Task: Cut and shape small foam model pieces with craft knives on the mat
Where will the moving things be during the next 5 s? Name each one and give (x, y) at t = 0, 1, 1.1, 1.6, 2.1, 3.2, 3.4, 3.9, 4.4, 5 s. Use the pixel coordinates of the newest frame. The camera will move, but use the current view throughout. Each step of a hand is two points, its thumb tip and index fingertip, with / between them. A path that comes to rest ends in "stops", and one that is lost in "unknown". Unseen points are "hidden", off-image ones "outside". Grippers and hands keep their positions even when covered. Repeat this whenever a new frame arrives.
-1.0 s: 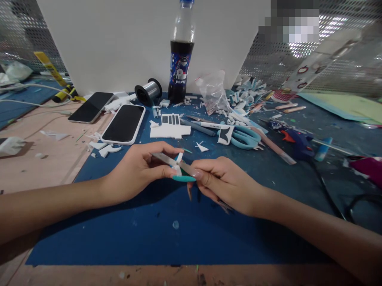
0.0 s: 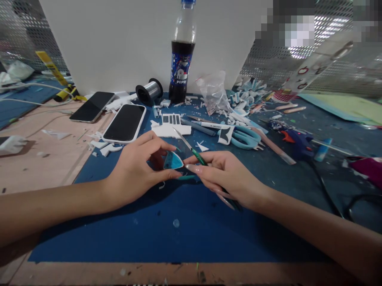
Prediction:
green-handled craft knife: (200, 159) (203, 162) (203, 162) (206, 163) (207, 163) (211, 160) (211, 161) (211, 162) (208, 162) (214, 162)
left hand: (180, 169)/(172, 153) (179, 171)/(167, 159) (179, 171)/(167, 160) (181, 171)/(169, 162) (181, 174)/(166, 161) (178, 172)/(166, 162) (181, 173)/(166, 161) (180, 172)/(167, 161) (178, 165)/(175, 146) (175, 166)/(176, 147)
right hand: (186, 166)/(180, 171) (184, 170)/(183, 179) (184, 172)/(184, 179) (186, 169)/(188, 172) (186, 168)/(184, 176) (187, 164)/(187, 171) (186, 169)/(183, 174) (185, 172)/(185, 177) (183, 167)/(183, 169) (201, 143)/(193, 165)

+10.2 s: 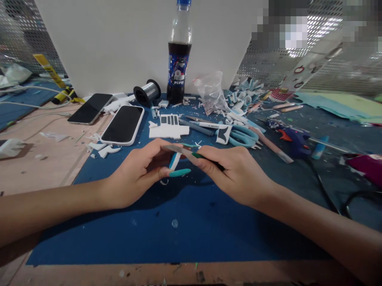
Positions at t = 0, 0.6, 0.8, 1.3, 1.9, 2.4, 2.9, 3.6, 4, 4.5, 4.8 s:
left hand: (175, 166)/(183, 153) (169, 162)/(178, 148) (171, 164)/(179, 149) (172, 165)/(181, 150) (172, 163)/(179, 148) (173, 163)/(178, 151) (173, 164)/(179, 148) (173, 163)/(181, 150) (173, 164)/(183, 150) (172, 160)/(178, 146) (173, 164)/(177, 148)
right hand: (193, 158)/(205, 170) (193, 159)/(200, 168) (192, 159)/(203, 170) (192, 159)/(200, 169) (191, 159)/(199, 169) (192, 158)/(205, 172) (191, 160)/(201, 171) (192, 161)/(198, 171) (191, 162)/(198, 172) (190, 162)/(194, 170) (191, 160)/(200, 172)

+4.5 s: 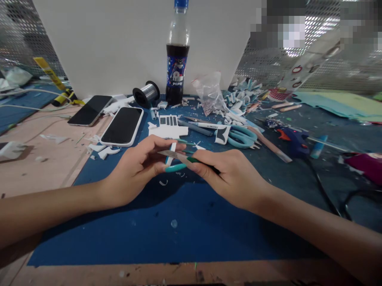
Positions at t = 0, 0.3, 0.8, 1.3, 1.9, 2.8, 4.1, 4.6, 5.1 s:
green-handled craft knife: (194, 160) (195, 159) (204, 158) (205, 157) (205, 156) (209, 155) (192, 163) stops
left hand: (170, 161)/(176, 146) (171, 164)/(175, 149) (176, 168)/(176, 151) (174, 167)/(180, 148) (173, 164)/(183, 149) (171, 164)/(179, 146) (168, 160)/(172, 152) stops
right hand: (188, 162)/(193, 170) (189, 161)/(199, 172) (181, 163)/(188, 175) (187, 162)/(186, 169) (187, 161)/(185, 169) (196, 147)/(183, 160) (188, 158)/(189, 181) stops

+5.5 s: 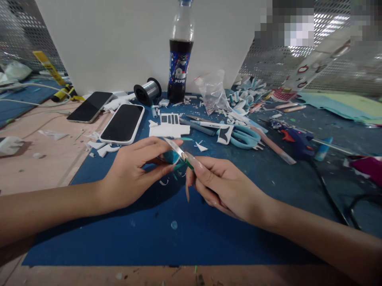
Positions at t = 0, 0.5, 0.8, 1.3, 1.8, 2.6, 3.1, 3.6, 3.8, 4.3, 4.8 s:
green-handled craft knife: (190, 164) (193, 163) (194, 163) (192, 163) (191, 165) (208, 154) (207, 153) (206, 154) (205, 154) (200, 161) (198, 163)
left hand: (171, 161)/(176, 158) (171, 160)/(176, 151) (171, 161)/(178, 151) (172, 162)/(177, 155) (173, 163)/(178, 160) (173, 164)/(177, 153) (175, 165)/(173, 151) (179, 168)/(174, 153) (178, 165)/(177, 147) (180, 170)/(176, 153) (180, 169)/(174, 156)
right hand: (188, 158)/(191, 184) (189, 157)/(193, 181) (189, 157)/(193, 182) (188, 159)/(194, 182) (186, 159)/(192, 184) (188, 158)/(186, 162) (188, 159)/(184, 162) (185, 161)/(184, 164) (187, 160)/(184, 165) (197, 155)/(199, 179) (195, 155)/(200, 179)

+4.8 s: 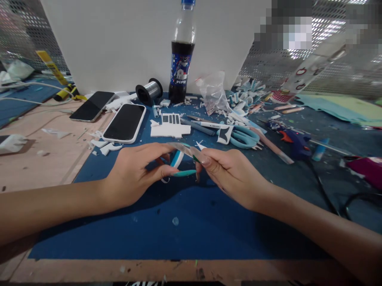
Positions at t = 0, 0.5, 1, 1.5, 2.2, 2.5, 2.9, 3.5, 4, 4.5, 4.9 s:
green-handled craft knife: (199, 161) (200, 161) (199, 163) (198, 163) (197, 164) (195, 164) (194, 168) (210, 160) (211, 159) (202, 159) (199, 163)
left hand: (182, 166)/(176, 155) (183, 166)/(175, 158) (184, 168)/(173, 164) (182, 162)/(169, 168) (184, 168)/(170, 169) (185, 169)/(174, 168) (180, 161)/(181, 154) (182, 166)/(178, 150) (181, 167)/(180, 148) (181, 163)/(177, 150) (185, 169)/(176, 150)
right hand: (197, 154)/(201, 177) (196, 155)/(204, 177) (194, 158)/(203, 180) (194, 158)/(202, 180) (194, 159)/(202, 179) (191, 160)/(202, 179) (189, 164)/(197, 183) (190, 161)/(187, 171) (185, 162)/(187, 167) (194, 155)/(196, 174) (194, 156)/(203, 180)

